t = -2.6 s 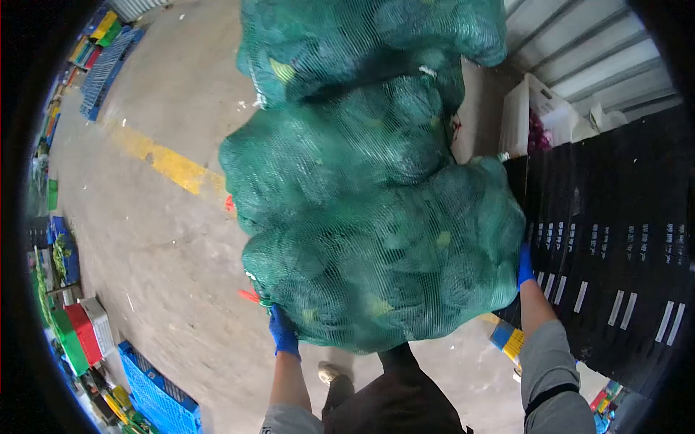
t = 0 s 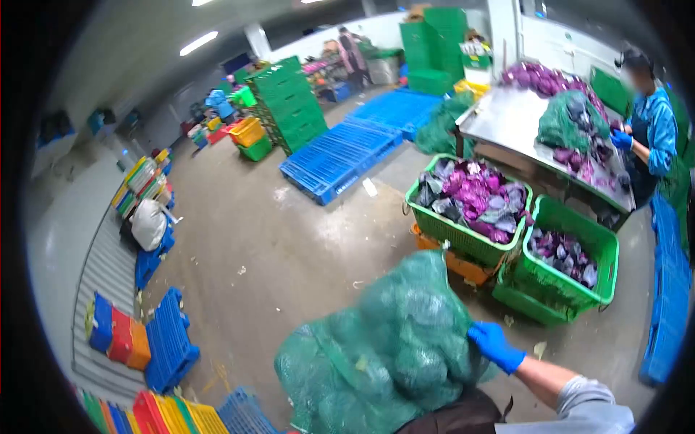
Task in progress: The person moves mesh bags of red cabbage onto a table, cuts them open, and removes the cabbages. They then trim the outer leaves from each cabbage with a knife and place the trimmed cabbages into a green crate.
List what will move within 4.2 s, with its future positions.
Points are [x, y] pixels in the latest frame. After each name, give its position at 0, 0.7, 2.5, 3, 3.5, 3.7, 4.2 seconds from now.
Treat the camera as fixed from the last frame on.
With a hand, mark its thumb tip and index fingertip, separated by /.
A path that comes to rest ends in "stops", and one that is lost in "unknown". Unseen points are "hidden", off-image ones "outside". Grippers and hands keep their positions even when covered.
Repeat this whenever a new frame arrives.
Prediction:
green mesh bag of red cabbages: [380, 353] [345, 205] hidden [468, 69] [524, 102] stops
left hand: [313, 433]/[321, 428] [273, 227]/[280, 231] unknown
right hand: [468, 334]/[465, 328] [390, 188]/[394, 186] unknown

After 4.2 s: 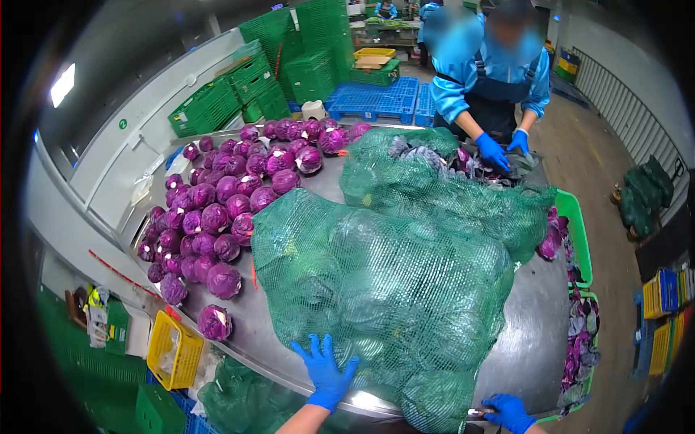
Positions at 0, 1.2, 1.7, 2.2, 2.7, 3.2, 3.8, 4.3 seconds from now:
green mesh bag of red cabbages: [380, 298] [380, 298] [380, 298] [380, 298] [380, 298] [368, 312] [369, 316] [379, 325]
curved knife with wooden handle: [476, 412] [348, 266] [273, 228] [276, 231] [289, 243] [292, 240] [303, 245] [392, 271]
left hand: [357, 359]/[325, 338] [286, 246]/[274, 228] [274, 258]/[264, 242] [272, 262]/[261, 246] [287, 249]/[282, 240] [267, 246]/[270, 242] [291, 265]/[281, 277] [307, 296]/[291, 291]
right hand: [484, 415]/[484, 405] [384, 287]/[374, 255] [292, 237]/[275, 224] [299, 239]/[282, 229] [318, 251]/[311, 248] [325, 247]/[305, 237] [331, 254]/[311, 245] [431, 286]/[406, 269]

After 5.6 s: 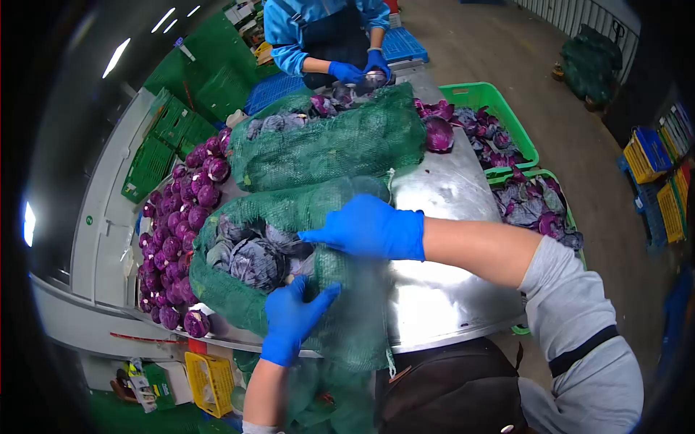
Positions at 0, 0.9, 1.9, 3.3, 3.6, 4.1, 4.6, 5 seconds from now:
curved knife with wooden handle: [299, 241] [472, 286] [418, 266] [461, 284] [485, 265] [496, 279] [500, 286] [497, 279]
red cabbage head: hidden [387, 284] [428, 304] [433, 295] [452, 285] [474, 268] [481, 265] [473, 273]
left hand: [339, 292]/[316, 288] [383, 302]/[356, 289] [431, 315]/[421, 298] [437, 301]/[421, 283] [456, 303]/[437, 280] [490, 276]/[459, 245] [496, 275]/[469, 244] [485, 279]/[462, 254]
right hand: [341, 239]/[306, 239] [484, 310]/[475, 292] [443, 276]/[428, 256] [457, 289]/[454, 289] [465, 292]/[469, 279] [495, 288]/[500, 285] [496, 291]/[501, 290] [495, 293]/[498, 268]

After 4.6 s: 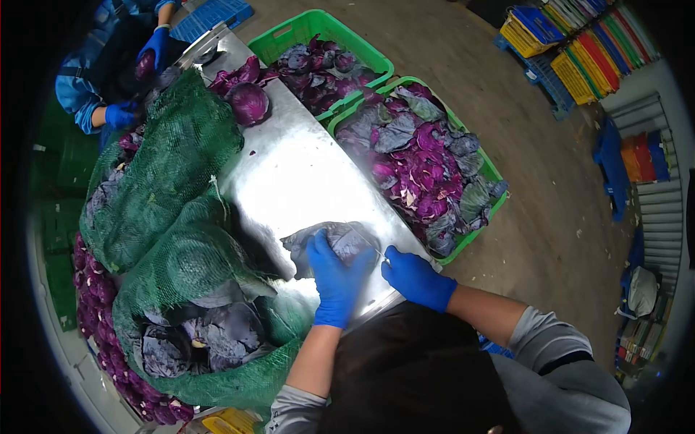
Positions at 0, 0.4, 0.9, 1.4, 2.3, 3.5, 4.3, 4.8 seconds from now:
curved knife with wooden handle: [384, 257] [378, 249] [378, 254] [358, 255] [366, 260] [377, 182] [343, 254] [383, 196]
red cabbage head: [347, 248] [343, 261] [345, 276] [340, 275] [341, 274] [343, 280] [344, 264] [352, 277]
left hand: [371, 253]/[322, 230] [357, 267]/[318, 247] [366, 290]/[314, 253] [337, 286]/[312, 266] [362, 305]/[312, 281] [359, 300]/[316, 264] [363, 263]/[350, 247] [358, 295]/[335, 262]
right hand: [382, 266]/[389, 260] [382, 268]/[374, 235] [371, 266]/[369, 228] [349, 274]/[347, 247] [357, 277]/[369, 263] [380, 201]/[385, 187] [365, 263]/[357, 228] [376, 211]/[384, 203]

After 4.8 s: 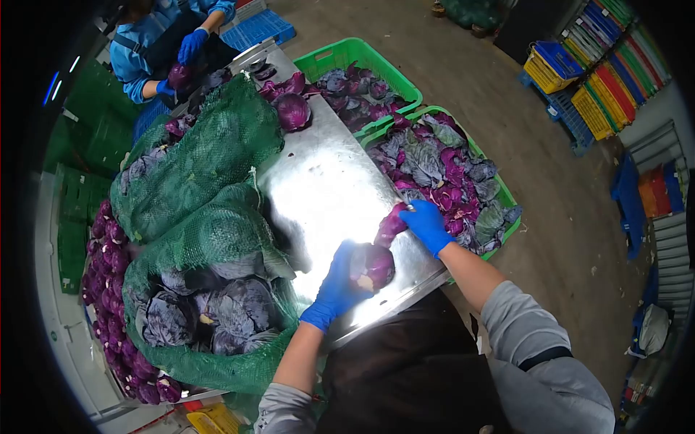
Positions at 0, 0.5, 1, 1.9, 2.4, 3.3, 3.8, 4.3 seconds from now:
curved knife with wooden handle: [404, 202] [372, 226] [443, 173] [388, 239] [373, 242] [392, 229] [385, 246] [364, 234]
red cabbage head: [369, 267] [375, 263] [321, 259] [345, 267] [359, 261] [370, 266] [358, 262] [359, 257]
left hand: [373, 285]/[355, 251] [392, 273]/[347, 248] [289, 262]/[316, 246] [353, 270]/[322, 243] [379, 278]/[342, 245] [382, 281]/[356, 248] [374, 278]/[330, 253] [372, 273]/[334, 245]
right hand: [397, 214]/[405, 210] [385, 243]/[388, 234] [429, 196]/[431, 193] [375, 249]/[372, 228] [363, 254]/[361, 236] [383, 232]/[381, 232] [372, 254]/[377, 245] [372, 256]/[361, 231]

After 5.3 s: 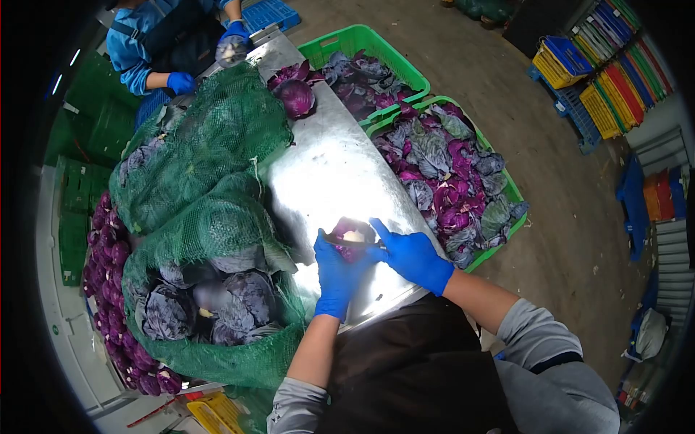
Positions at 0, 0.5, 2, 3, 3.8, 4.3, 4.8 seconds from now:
curved knife with wooden handle: [354, 243] [371, 200] [366, 227] [373, 207] [346, 224] [328, 236] [340, 197]
red cabbage head: [352, 242] [358, 249] [359, 254] [358, 258] [362, 250] [359, 266] [362, 279]
left hand: [367, 241]/[344, 227] [371, 261]/[337, 238] [378, 274]/[344, 234] [379, 274]/[332, 244] [382, 261]/[347, 234] [388, 281]/[346, 239] [386, 290]/[350, 264]
right hand: [372, 253]/[373, 226] [370, 208]/[369, 207] [378, 240]/[386, 214] [387, 228]/[395, 215] [375, 224]/[368, 224] [349, 249]/[339, 222] [358, 221]/[357, 211]

